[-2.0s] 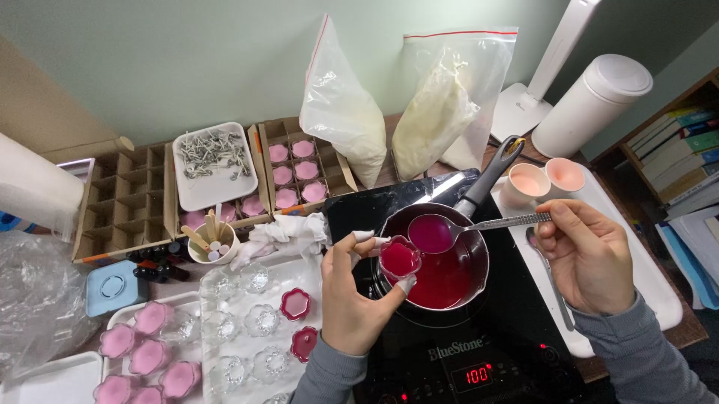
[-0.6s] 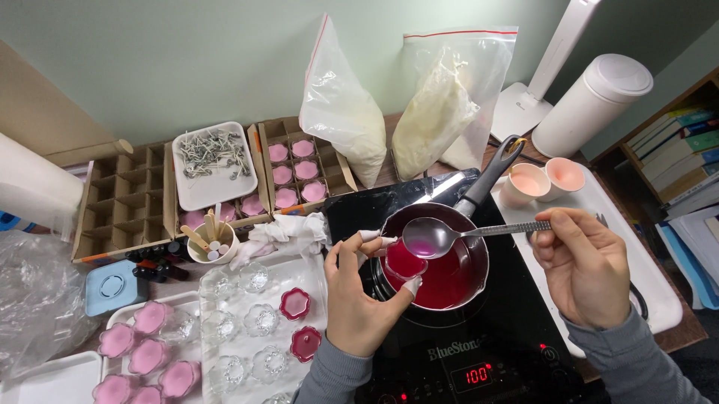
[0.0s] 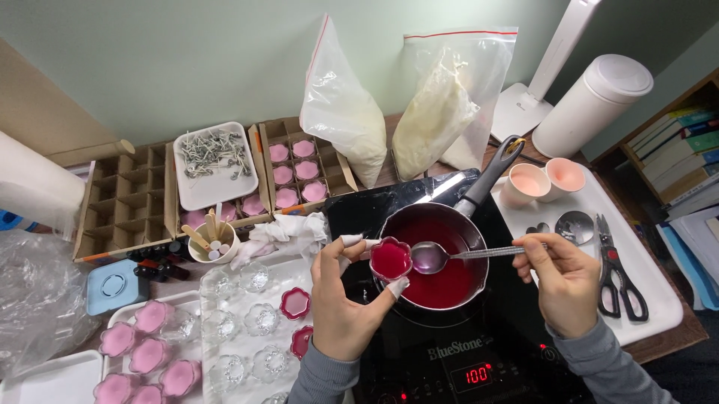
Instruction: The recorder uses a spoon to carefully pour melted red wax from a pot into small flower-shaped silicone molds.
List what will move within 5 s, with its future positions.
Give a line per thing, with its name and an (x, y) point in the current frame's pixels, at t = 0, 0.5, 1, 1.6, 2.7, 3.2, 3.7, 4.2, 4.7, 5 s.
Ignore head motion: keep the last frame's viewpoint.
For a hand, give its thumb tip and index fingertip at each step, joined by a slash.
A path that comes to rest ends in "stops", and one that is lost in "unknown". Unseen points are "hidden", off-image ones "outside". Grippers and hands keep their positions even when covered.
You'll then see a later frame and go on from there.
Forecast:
metal spoon with patterned handle: (463, 255) (453, 264) (480, 238) (464, 236) (484, 232) (456, 261) (468, 242) (474, 228) (457, 239) (461, 246)
clear flower-shaped mold: (390, 259) (390, 260) (395, 261) (408, 260) (394, 260) (395, 262) (394, 261) (406, 264) stops
left hand: (404, 284)/(355, 238) (404, 284)/(358, 240) (407, 284)/(363, 243) (417, 282)/(385, 242) (406, 283)/(365, 246) (407, 284)/(364, 247) (406, 284)/(364, 247) (418, 285)/(377, 248) (416, 281)/(374, 243) (414, 282)/(371, 244)
right hand: (530, 244)/(519, 241) (520, 245)/(506, 244) (564, 222)/(548, 223) (556, 217)/(540, 216) (567, 223)/(553, 222) (520, 244)/(506, 243) (545, 228)/(530, 229) (564, 207)/(547, 207) (553, 219)/(535, 216) (560, 234)/(548, 229)

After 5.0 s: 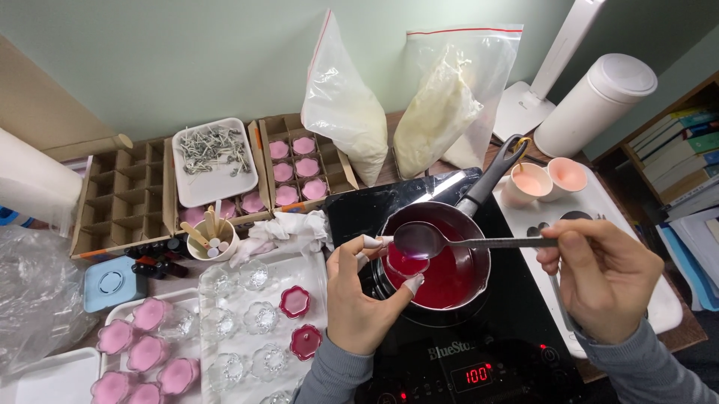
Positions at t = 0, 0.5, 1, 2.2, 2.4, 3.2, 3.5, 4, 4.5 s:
metal spoon with patterned handle: (465, 244) (459, 277) (482, 226) (476, 229) (488, 220) (453, 266) (451, 244) (390, 242) (338, 254)
clear flower-shaped mold: (407, 260) (405, 259) (403, 257) (399, 256) (402, 257) (399, 262) (389, 266) (329, 268) (274, 264)
left hand: (417, 279)/(375, 241) (416, 279)/(372, 242) (414, 279)/(371, 244) (409, 277)/(369, 246) (411, 278)/(373, 246) (409, 281)/(369, 244) (400, 289)/(354, 240) (342, 291)/(293, 251) (286, 287)/(244, 252)
right hand: (566, 232)/(554, 227) (558, 315)/(554, 311) (588, 218)/(571, 222) (555, 215)/(543, 215) (578, 204)/(563, 208) (557, 297)/(556, 287) (551, 239)/(534, 239) (477, 249)/(465, 241) (402, 266)/(397, 258)

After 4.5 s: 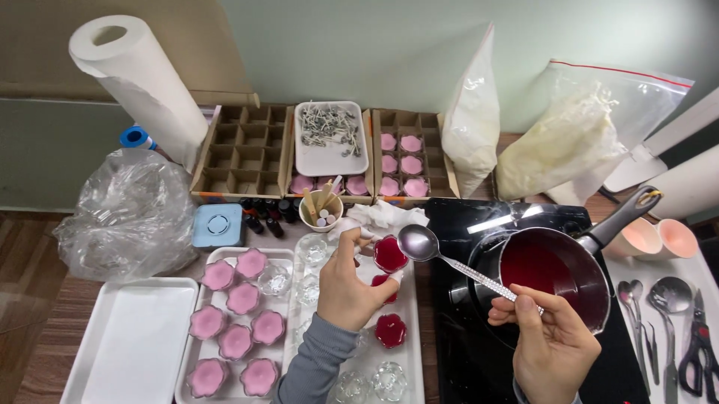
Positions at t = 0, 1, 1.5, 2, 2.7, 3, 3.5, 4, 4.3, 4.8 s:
metal spoon with patterned handle: (452, 263) (427, 269) (418, 266) (416, 265) (408, 265) (406, 266) (408, 265) (391, 254) (386, 254) (403, 258)
clear flower-shaped mold: (390, 254) (380, 248) (380, 249) (381, 249) (380, 249) (379, 248) (408, 268) stops
left hand: (395, 279)/(365, 235) (384, 271)/(371, 230) (381, 270)/(375, 230) (381, 271)/(375, 230) (375, 268)/(373, 230) (372, 268)/(371, 225) (360, 269)/(346, 232) (353, 270)/(340, 225) (358, 267)/(339, 219) (365, 267)/(338, 220)
right hand: (526, 294)/(518, 284) (472, 299)/(469, 291) (457, 297)/(457, 289) (456, 293)/(455, 285) (445, 292)/(445, 284) (442, 292)/(443, 286) (447, 288)/(450, 277) (437, 269)/(434, 260) (429, 270)/(427, 260) (463, 277)/(460, 267)

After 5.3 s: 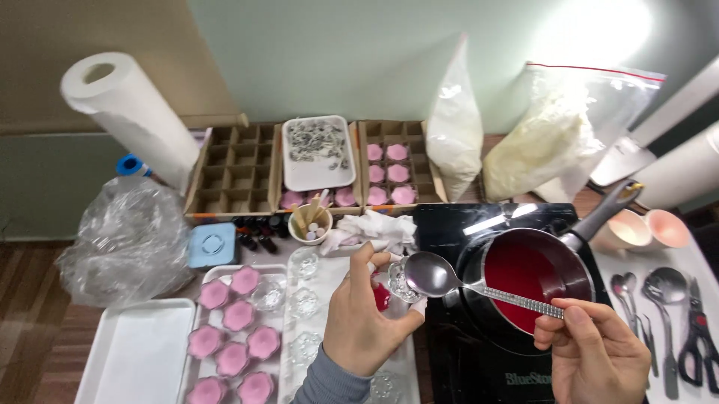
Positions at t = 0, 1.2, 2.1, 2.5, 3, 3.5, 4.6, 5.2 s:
metal spoon with patterned handle: (476, 288) (546, 300) (561, 292) (594, 280) (587, 293) (590, 316) (542, 300) (568, 286)
clear flower-shaped mold: (404, 281) (471, 300) (489, 315) (518, 304) (538, 296) (533, 294) (493, 290) (505, 288)
left hand: (422, 308)/(375, 247) (479, 322)/(449, 278) (495, 336)/(458, 287) (526, 328)/(488, 271) (550, 314)/(514, 264) (543, 315)/(502, 264) (503, 313)/(456, 268) (512, 311)/(470, 267)
right hand: (579, 311)/(561, 304) (620, 309)/(606, 303) (659, 314)/(642, 306) (718, 305)/(697, 302) (713, 316)/(689, 310) outside/(718, 362) (620, 311)/(607, 304) (673, 304)/(655, 299)

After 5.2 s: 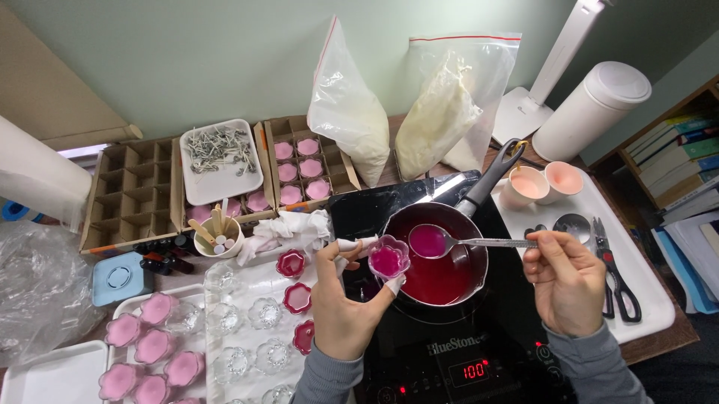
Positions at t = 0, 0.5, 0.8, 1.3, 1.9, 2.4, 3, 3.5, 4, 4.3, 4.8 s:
metal spoon with patterned handle: (467, 241) (489, 228) (478, 239) (473, 261) (482, 235) (454, 255) (460, 245) (486, 225) (470, 235) (470, 243) (482, 231)
clear flower-shaped mold: (389, 258) (418, 256) (421, 255) (417, 255) (394, 253) (378, 253) (381, 252) (411, 255) (419, 252) (416, 253) (413, 252)
left hand: (399, 278)/(354, 245) (429, 277)/(391, 239) (431, 275)/(394, 236) (427, 275)/(388, 237) (406, 274)/(362, 242) (390, 273)/(345, 242) (391, 273)/(351, 242) (423, 275)/(384, 242) (429, 275)/(391, 239) (428, 272)/(389, 238) (422, 274)/(387, 239)
right hand: (550, 238)/(536, 237) (590, 221)/(571, 225) (571, 235)/(557, 231) (577, 282)/(574, 273) (565, 237)/(555, 233) (511, 248)/(503, 246) (538, 237)/(526, 236) (577, 215)/(563, 214) (559, 227)/(546, 223) (567, 246)/(558, 245) (580, 229)/(565, 229)

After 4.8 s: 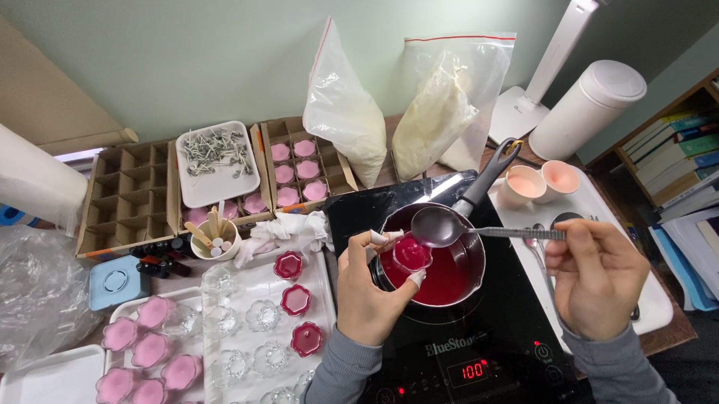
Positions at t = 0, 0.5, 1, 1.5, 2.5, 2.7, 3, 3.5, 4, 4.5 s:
metal spoon with patterned handle: (480, 231) (469, 239) (451, 257) (466, 239) (467, 240) (466, 249) (470, 252) (476, 231) (451, 258) (454, 252)
clear flower-shaped mold: (411, 254) (404, 252) (401, 250) (397, 252) (413, 254) (412, 255) (411, 255) (401, 251) (396, 251) (391, 249)
left hand: (420, 275)/(385, 241) (415, 273)/(378, 242) (413, 271)/(372, 240) (409, 272)/(369, 242) (425, 275)/(385, 241) (423, 274)/(383, 241) (422, 275)/(381, 242) (410, 272)/(369, 249) (407, 272)/(365, 250) (401, 271)/(359, 249)
right hand: (577, 229)/(562, 228) (540, 233)/(532, 231) (507, 243)/(498, 242) (541, 230)/(529, 229) (560, 232)/(547, 230) (566, 251)/(557, 249) (576, 262)/(570, 253) (554, 225)/(543, 225) (504, 247)/(496, 245) (521, 239)/(510, 237)

